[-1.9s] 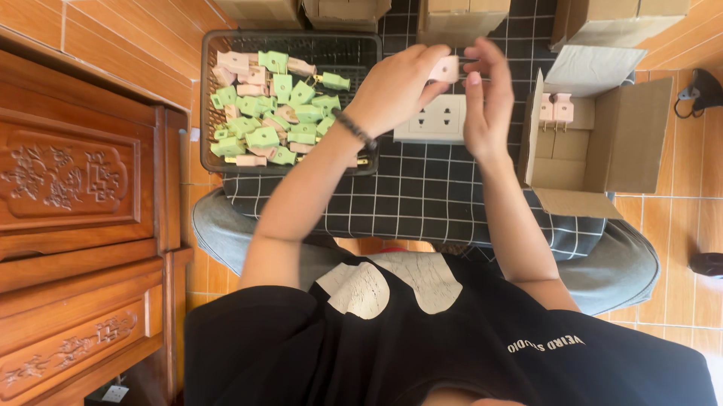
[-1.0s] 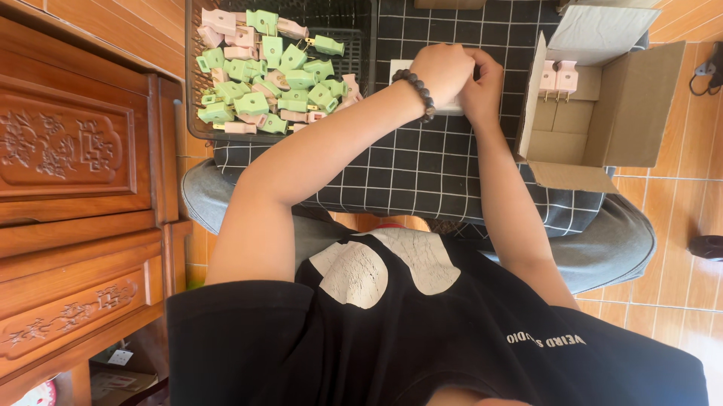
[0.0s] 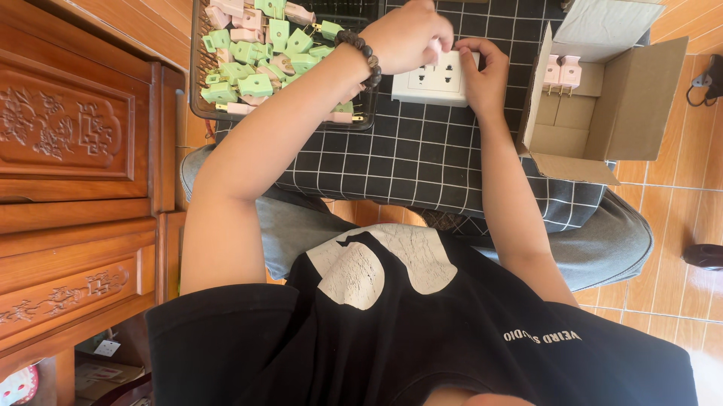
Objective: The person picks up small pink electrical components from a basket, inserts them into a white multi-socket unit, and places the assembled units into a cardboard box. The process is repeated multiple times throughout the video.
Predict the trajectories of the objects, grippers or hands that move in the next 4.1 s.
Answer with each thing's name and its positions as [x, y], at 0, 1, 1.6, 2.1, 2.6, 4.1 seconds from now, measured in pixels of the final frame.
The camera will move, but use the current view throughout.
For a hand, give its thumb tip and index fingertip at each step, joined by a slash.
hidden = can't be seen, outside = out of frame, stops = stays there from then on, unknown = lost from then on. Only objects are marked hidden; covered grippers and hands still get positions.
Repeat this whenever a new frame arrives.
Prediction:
pink two-pin plug: [436, 48] hidden [422, 65] [419, 66] [439, 99] hidden
left hand: [435, 57]/[442, 52] [414, 60]/[417, 68] [423, 88]/[422, 64] [425, 86]/[422, 58] [448, 119]/[444, 99] [447, 161]/[455, 148]
right hand: [465, 48]/[455, 46] [463, 47]/[452, 45] [444, 106]/[455, 76] [446, 110]/[455, 77] [448, 119]/[454, 86] [583, 138]/[597, 115]

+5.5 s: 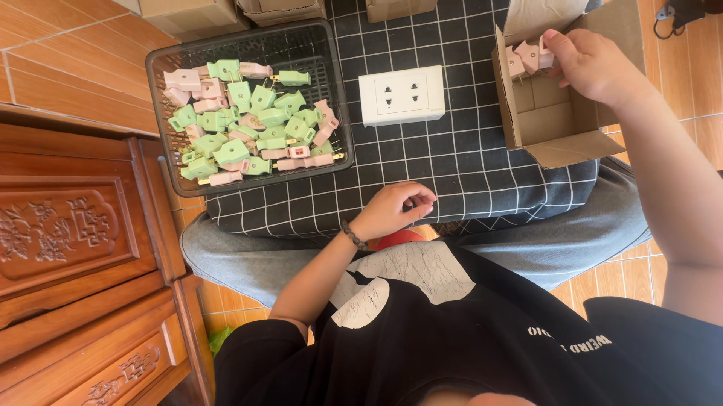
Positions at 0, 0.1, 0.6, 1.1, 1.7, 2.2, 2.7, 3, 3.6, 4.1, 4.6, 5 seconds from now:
pink two-pin plug: [547, 53] [553, 48] [548, 56] [560, 46] [591, 28] [563, 47] [555, 50] [551, 48] [524, 78] [524, 78] [524, 78] hidden
pink two-pin plug: [255, 70] [255, 70] [255, 70] [255, 70] [255, 70] [255, 70] [255, 70] [255, 70] hidden hidden [385, 52] [405, 61]
left hand: [432, 211]/[436, 206] [430, 205]/[434, 204] [427, 200]/[431, 201] [428, 201]/[431, 202] [425, 202]/[430, 204] [427, 203]/[430, 205] [427, 203]/[432, 205] [425, 203]/[428, 205] [276, 80]/[277, 78] [263, 68]/[259, 62] [320, 75]/[321, 55] [358, 83]/[348, 36]
right hand: [549, 33]/[552, 63] [556, 28]/[556, 60] [546, 45]/[555, 61] [563, 33]/[557, 47] [574, 58]/[599, 16] [575, 49]/[577, 43] [585, 55]/[580, 66] [564, 76]/[564, 65] [556, 101]/[564, 97] [485, 164]/[491, 162] [372, 91]/[391, 15] [394, 83]/[409, 23]

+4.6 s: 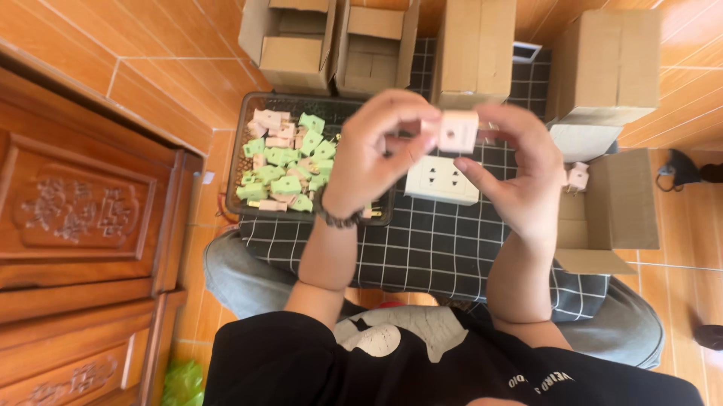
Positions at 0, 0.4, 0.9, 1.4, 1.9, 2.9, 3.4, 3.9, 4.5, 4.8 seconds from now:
pink two-pin plug: [456, 132] [471, 139] [477, 145] [475, 140] [469, 140] [467, 137] [476, 154] [479, 148] [473, 147] [473, 150]
left hand: [431, 132]/[435, 119] [455, 145]/[460, 112] [460, 144]/[468, 114] [459, 142]/[467, 111] [459, 144]/[462, 110] [459, 137]/[466, 106] [473, 160]/[473, 114] [472, 154]/[475, 115] [454, 134]/[468, 130] [461, 148]/[469, 123]
right hand: [459, 155]/[494, 107] [473, 154]/[498, 115] [475, 160]/[501, 124] [477, 153]/[503, 119] [474, 146]/[490, 113] [492, 141]/[500, 114] [495, 157]/[502, 134] [488, 161]/[504, 140] [483, 147]/[501, 138] [493, 151]/[504, 134]

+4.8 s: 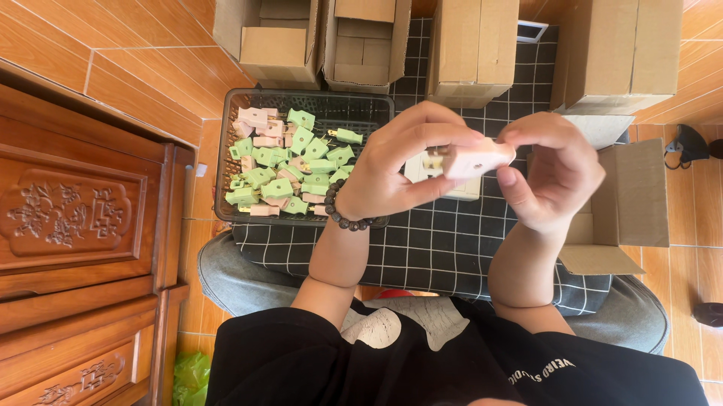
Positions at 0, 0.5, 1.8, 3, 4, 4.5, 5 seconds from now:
pink two-pin plug: [477, 159] [470, 159] [479, 161] [450, 167] [441, 162] stops
left hand: [464, 166]/[474, 141] [467, 173]/[479, 136] [475, 180]/[484, 147] [450, 180]/[452, 159] [457, 156]/[462, 151] [427, 153]/[446, 162] [435, 152]/[433, 159]
right hand: [500, 165]/[512, 145] [491, 154]/[498, 136] [468, 170]/[480, 133] [439, 195]/[470, 142] [444, 191]/[469, 147] [439, 193]/[462, 152] [441, 193]/[463, 150]

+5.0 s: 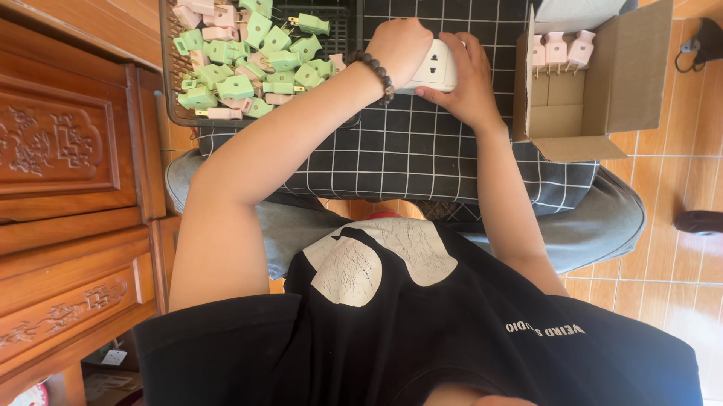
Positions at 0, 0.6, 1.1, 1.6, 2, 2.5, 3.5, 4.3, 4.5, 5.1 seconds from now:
pink two-pin plug: [412, 44] [414, 35] [431, 115] [566, 85] [542, 125] [534, 126] hidden hidden hidden hidden
pink two-pin plug: [337, 62] [337, 62] [337, 62] [337, 62] [337, 62] [337, 62] [344, 48] [470, 46] [459, 21] [459, 24]
left hand: [412, 47]/[411, 56] [429, 64]/[412, 39] [442, 119]/[450, 99] [439, 147]/[444, 106] [371, 122]/[375, 101] [302, 36]/[307, 21] [338, 56]/[334, 52] [428, 69]/[434, 4] [424, 46]/outside [425, 29]/outside
right hand: [415, 91]/[440, 36] [423, 81]/[441, 40] [431, 141]/[442, 96] [562, 88]/[588, 64] [544, 124]/[548, 116] [549, 115]/[550, 100] [418, 146]/[416, 130] [453, 82]/[485, 18] [449, 51]/outside [453, 55]/outside

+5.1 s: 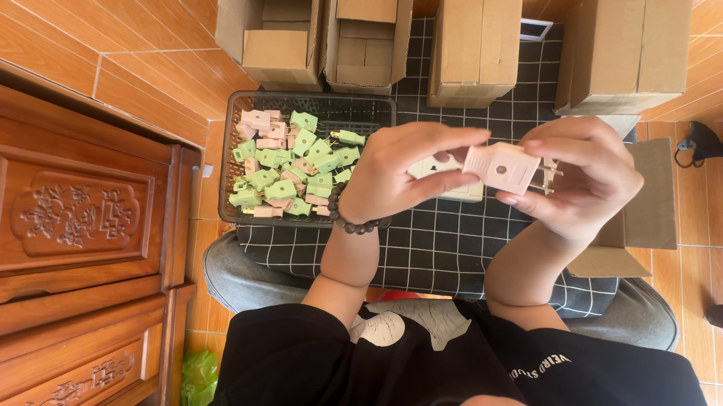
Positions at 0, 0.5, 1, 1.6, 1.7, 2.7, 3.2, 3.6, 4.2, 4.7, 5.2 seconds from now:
pink two-pin plug: [502, 168] [496, 170] [496, 164] [486, 166] [485, 161] [484, 172] [493, 159] [486, 162] [476, 173] [490, 158] [493, 170]
left hand: [476, 176]/[483, 137] [478, 181]/[484, 139] [474, 173]/[481, 127] [479, 184]/[488, 135] [482, 176]/[488, 125] [475, 194]/[474, 163] [488, 176]/[483, 127] [479, 186]/[470, 137] [487, 188]/[484, 147] [479, 187]/[471, 132] [475, 196]/[456, 168]
right hand: [498, 194]/[532, 150] [494, 206]/[521, 147] [498, 196]/[527, 147] [493, 180]/[502, 130] [495, 172]/[503, 123] [514, 187]/[506, 161] [506, 180]/[516, 146] [501, 174]/[510, 136] [460, 163]/[454, 135] [504, 171]/[508, 136] [519, 193]/[514, 168]

